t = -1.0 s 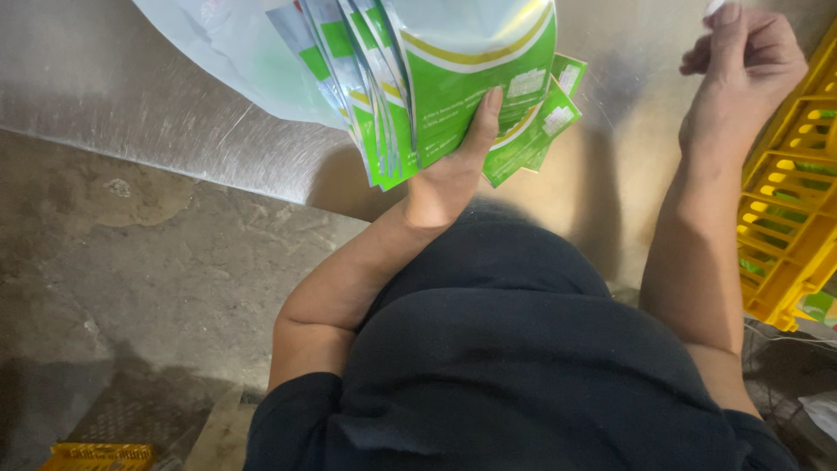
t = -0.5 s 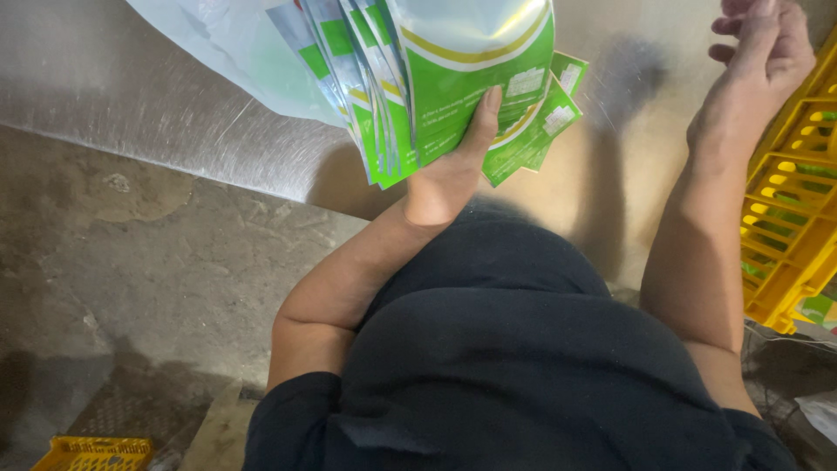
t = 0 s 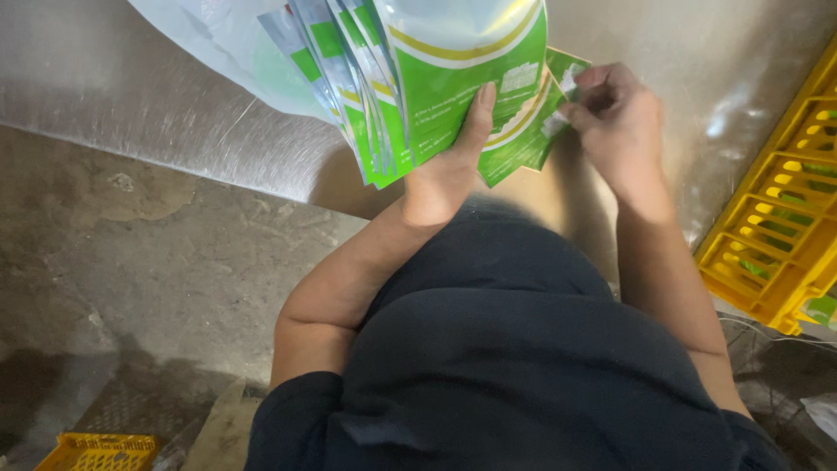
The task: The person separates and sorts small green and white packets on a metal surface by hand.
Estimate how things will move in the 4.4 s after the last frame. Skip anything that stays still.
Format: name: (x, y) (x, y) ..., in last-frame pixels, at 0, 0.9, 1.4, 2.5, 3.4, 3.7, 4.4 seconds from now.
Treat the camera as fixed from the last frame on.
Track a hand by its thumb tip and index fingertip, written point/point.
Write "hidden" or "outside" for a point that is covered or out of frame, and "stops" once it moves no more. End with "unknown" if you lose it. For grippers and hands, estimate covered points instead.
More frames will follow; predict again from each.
stack of green and white packets: (418, 79) (443, 79) (451, 80) (443, 89) (447, 84) (452, 84) (430, 75)
green and white packet: (526, 133) (603, 52) (544, 72) (504, 70) (500, 71) (504, 72) (474, 63)
left hand: (490, 100)/(487, 83) (508, 114)/(507, 93) (510, 125)/(503, 92) (526, 131)/(522, 109) (524, 124)/(519, 103) (526, 131)/(532, 119) (491, 101)/(486, 89)
right hand: (566, 106)/(581, 84) (639, 60)/(647, 66) (597, 71)/(592, 53) (563, 104)/(564, 96) (562, 107)/(562, 108) (570, 100)/(574, 94) (736, 24)/(710, 28)

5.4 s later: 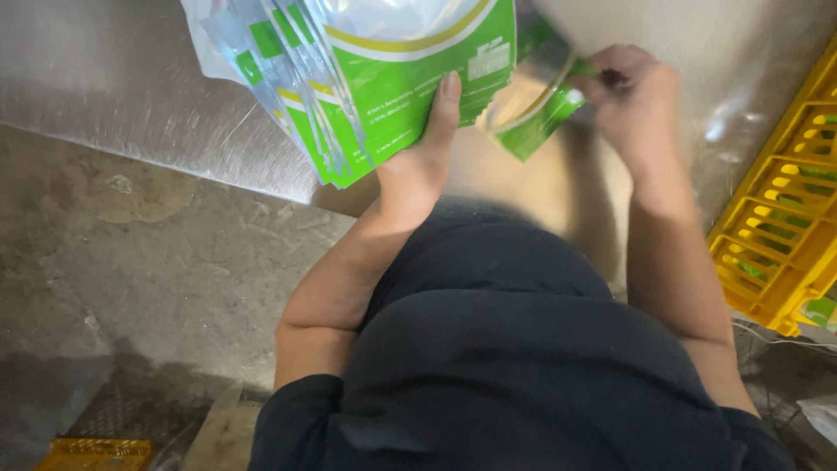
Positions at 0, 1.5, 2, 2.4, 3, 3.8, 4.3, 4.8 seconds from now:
stack of green and white packets: (379, 79) (424, 89) (424, 84) (431, 89) (420, 76) (455, 70) (472, 77) (477, 73)
green and white packet: (536, 92) (527, 80) (541, 72) (525, 73) (477, 62) (498, 56) (521, 60) (528, 59)
left hand: (452, 84)/(446, 69) (518, 124)/(503, 96) (512, 123)/(503, 96) (514, 122)/(516, 105) (477, 94)/(473, 88) (498, 127)/(487, 107) (496, 133)/(508, 117) (499, 134)/(507, 118)
right hand: (585, 81)/(588, 67) (555, 102)/(558, 96) (552, 104)/(557, 104) (554, 105)/(558, 98) (705, 12)/(696, 32) (761, 8)/outside (746, 8)/(754, 2) (812, 0)/outside

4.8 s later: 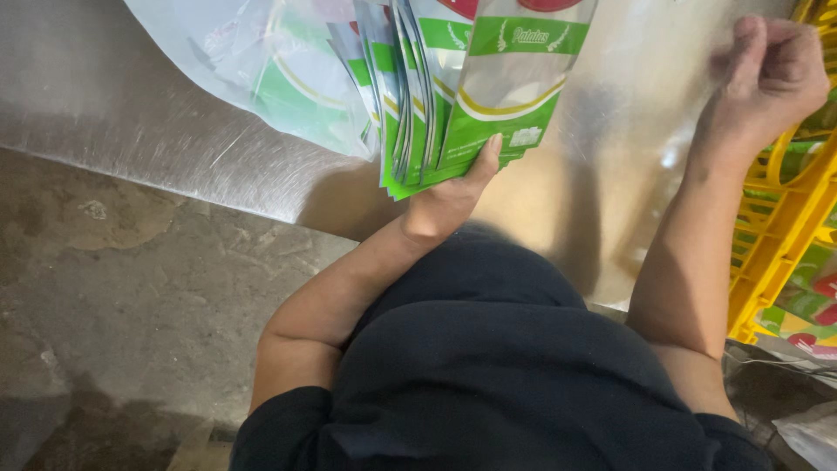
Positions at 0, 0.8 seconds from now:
stack of green and white packets: (464, 94) (569, 110)
left hand: (484, 149)/(492, 134) (495, 180)/(496, 107)
right hand: (743, 39)/(753, 26) (578, 121)/(582, 102)

